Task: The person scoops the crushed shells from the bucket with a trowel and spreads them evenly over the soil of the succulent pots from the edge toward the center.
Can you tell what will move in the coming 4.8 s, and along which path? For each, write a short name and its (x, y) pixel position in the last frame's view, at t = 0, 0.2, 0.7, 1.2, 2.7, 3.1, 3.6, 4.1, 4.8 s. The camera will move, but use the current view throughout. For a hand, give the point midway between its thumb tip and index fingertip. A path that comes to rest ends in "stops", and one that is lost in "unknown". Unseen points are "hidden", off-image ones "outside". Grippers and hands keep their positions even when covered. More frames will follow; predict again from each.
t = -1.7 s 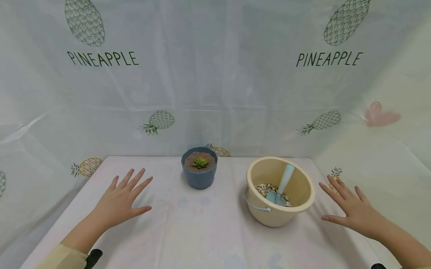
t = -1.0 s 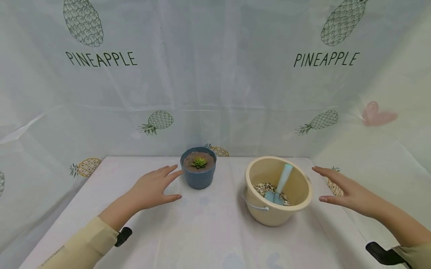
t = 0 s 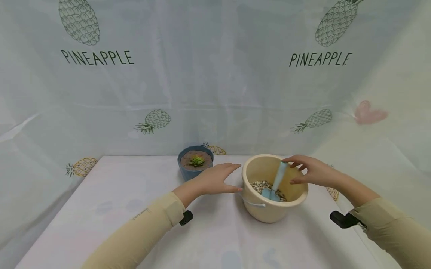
light blue plastic trowel: (275, 185) (275, 185) (275, 186) (278, 187) (284, 176) (280, 176) (278, 177) (270, 184) (276, 189)
left hand: (243, 178) (249, 176) (251, 174) (252, 173) unknown
right hand: (289, 173) (288, 172) (285, 170) (288, 170) (302, 171) (296, 171) (291, 175) (287, 185) (292, 184)

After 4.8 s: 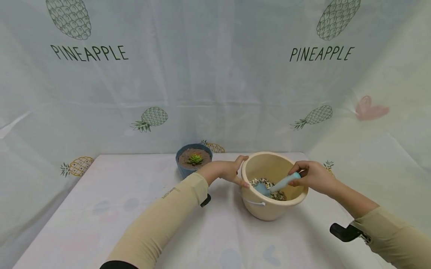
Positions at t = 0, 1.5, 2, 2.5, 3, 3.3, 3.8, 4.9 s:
light blue plastic trowel: (275, 188) (284, 181) (289, 181) (289, 172) (273, 158) (256, 152) (227, 147) (203, 150)
left hand: (251, 171) (251, 171) (251, 172) (240, 166) (219, 156) (204, 153) (185, 154) (184, 158)
right hand: (292, 183) (311, 172) (319, 172) (320, 163) (303, 149) (284, 141) (252, 135) (221, 137)

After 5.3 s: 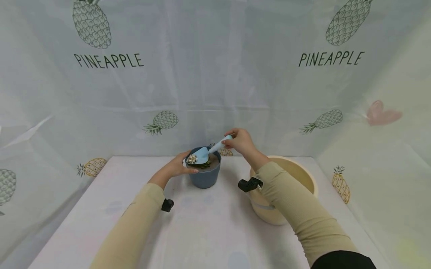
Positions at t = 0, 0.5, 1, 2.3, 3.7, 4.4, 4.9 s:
light blue plastic trowel: (209, 152) (207, 151) (206, 148) (209, 144) (269, 154) (299, 161) (295, 180)
right hand: (224, 138) (219, 137) (216, 134) (217, 131) (295, 144) (328, 155) (313, 172)

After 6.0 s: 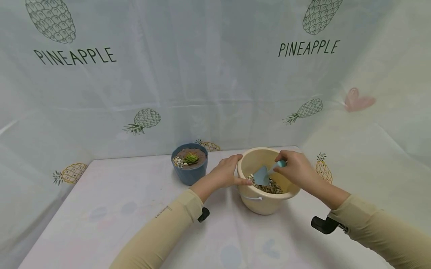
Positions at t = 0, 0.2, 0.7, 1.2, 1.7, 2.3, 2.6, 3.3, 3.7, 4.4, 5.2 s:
light blue plastic trowel: (269, 173) (269, 172) (265, 177) (267, 180) (272, 184) (276, 179) (278, 179) (281, 175) (282, 169) (269, 151) (230, 146)
right hand: (278, 167) (280, 165) (277, 174) (283, 181) (288, 180) (297, 170) (301, 170) (309, 167) (312, 160) (297, 141) (255, 134)

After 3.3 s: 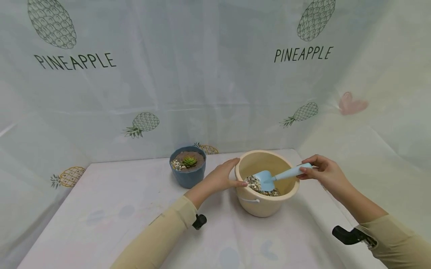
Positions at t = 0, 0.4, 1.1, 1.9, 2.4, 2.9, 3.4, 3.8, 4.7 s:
light blue plastic trowel: (277, 177) (279, 171) (265, 154) (228, 148) (211, 149) (202, 149) (198, 150) (195, 151) (191, 152)
left hand: (246, 172) (237, 168) (212, 155) (181, 158) (178, 160) (179, 160) (178, 161) stops
right hand: (305, 169) (307, 162) (293, 143) (252, 136) (233, 136) (222, 135) (215, 137) (210, 137) (203, 137)

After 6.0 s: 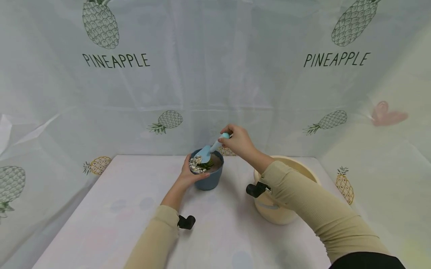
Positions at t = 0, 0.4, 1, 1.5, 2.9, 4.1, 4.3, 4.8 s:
light blue plastic trowel: (211, 149) (211, 149) (209, 149) (207, 148) (240, 148) (301, 176) (301, 181) (301, 184)
left hand: (199, 164) (198, 165) (198, 166) (199, 166) (216, 159) (269, 178) stops
right hand: (220, 137) (220, 137) (217, 137) (215, 136) (256, 139) (324, 172) (319, 177) (311, 178)

